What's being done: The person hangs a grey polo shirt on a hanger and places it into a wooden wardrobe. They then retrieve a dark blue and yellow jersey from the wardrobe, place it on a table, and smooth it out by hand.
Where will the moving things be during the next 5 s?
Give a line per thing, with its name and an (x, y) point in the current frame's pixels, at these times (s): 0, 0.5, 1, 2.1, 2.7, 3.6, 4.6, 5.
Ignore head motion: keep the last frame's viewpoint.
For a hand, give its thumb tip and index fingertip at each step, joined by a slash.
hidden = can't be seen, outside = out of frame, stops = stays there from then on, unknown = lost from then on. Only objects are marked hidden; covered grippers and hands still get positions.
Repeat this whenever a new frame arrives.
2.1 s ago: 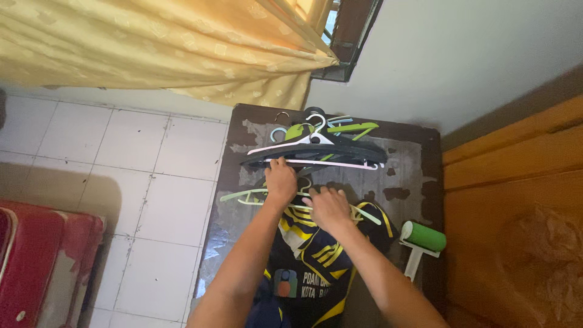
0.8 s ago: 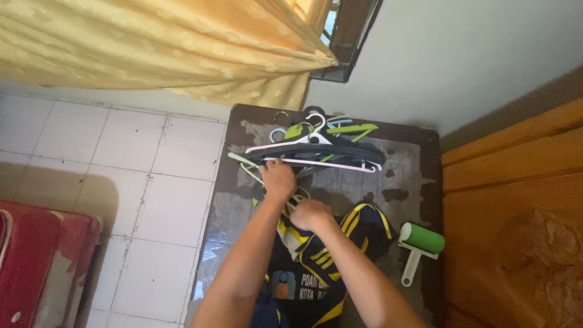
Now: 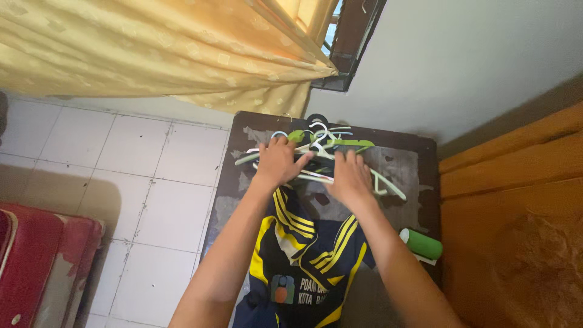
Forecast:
pale green plastic hanger: (319, 164) (311, 154) (306, 143) (299, 135) (295, 137) (309, 147) stops
stack of assorted hangers: (312, 159) (309, 156) (301, 151) (298, 146) (295, 147) (306, 158) stops
dark blue and yellow jersey: (306, 272) (306, 272) (306, 272) (306, 272) (306, 272) (305, 270) (312, 289) (326, 287)
left hand: (312, 159)/(293, 152) (287, 191)/(279, 144) (275, 167)/(277, 140) (270, 164)/(264, 135) (281, 175)/(268, 140) (299, 247)/(288, 236) (326, 261)/(320, 248) (307, 247)/(316, 238)
right hand: (322, 181)/(337, 158) (326, 193)/(329, 139) (334, 182)/(329, 127) (324, 171)/(322, 128) (320, 179)/(328, 128) (330, 247)/(336, 238) (318, 282)/(335, 256) (382, 285)/(394, 269)

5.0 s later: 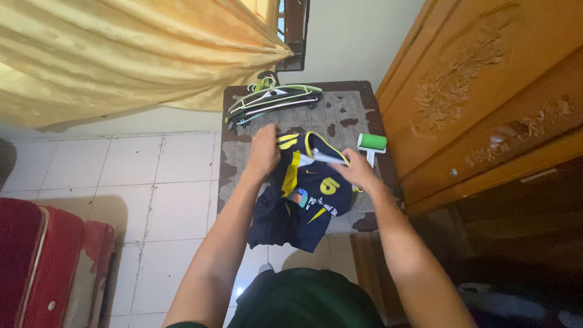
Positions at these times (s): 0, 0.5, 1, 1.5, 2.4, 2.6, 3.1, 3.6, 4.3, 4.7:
dark blue and yellow jersey: (302, 190) (308, 191) (303, 199) (285, 226) (296, 241) (297, 233) (300, 198) (296, 183) (288, 182) (284, 178)
left hand: (276, 142)/(279, 132) (260, 148)/(262, 142) (256, 166)/(258, 158) (252, 193)/(242, 188) (268, 191)/(267, 189) (261, 178)/(261, 176) (254, 142)/(255, 142) (276, 171)/(262, 156) (250, 170)/(235, 154) (316, 167)/(311, 145)
right hand: (334, 166)/(341, 157) (356, 155)/(361, 151) (355, 164)/(357, 155) (370, 188)/(365, 176) (354, 183)/(364, 189) (354, 174)/(361, 184) (335, 143)/(345, 143) (320, 153)/(334, 138) (325, 156)/(336, 147) (339, 147)/(339, 142)

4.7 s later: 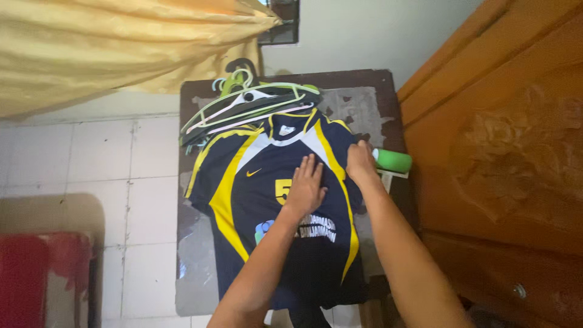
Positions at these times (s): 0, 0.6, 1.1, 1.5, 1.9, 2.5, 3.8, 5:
dark blue and yellow jersey: (282, 208) (284, 200) (297, 198) (299, 198) (295, 197) (292, 196) (283, 204) (283, 204)
green lint roller with white handle: (392, 167) (392, 167) (392, 167) (392, 167) (392, 167) (392, 167) (396, 154) (305, 178)
left hand: (324, 191)/(317, 163) (345, 198)/(330, 159) (339, 220)/(324, 190) (310, 254)/(295, 224) (278, 293)/(269, 253) (309, 277)/(306, 245) (350, 219)/(346, 201) (324, 188)/(328, 166)
right hand: (354, 158)/(354, 150) (352, 173)/(364, 164) (364, 178)/(379, 166) (310, 249)/(329, 227) (292, 281)/(315, 253) (345, 242)/(360, 238) (372, 180)/(387, 174) (319, 186)/(318, 183)

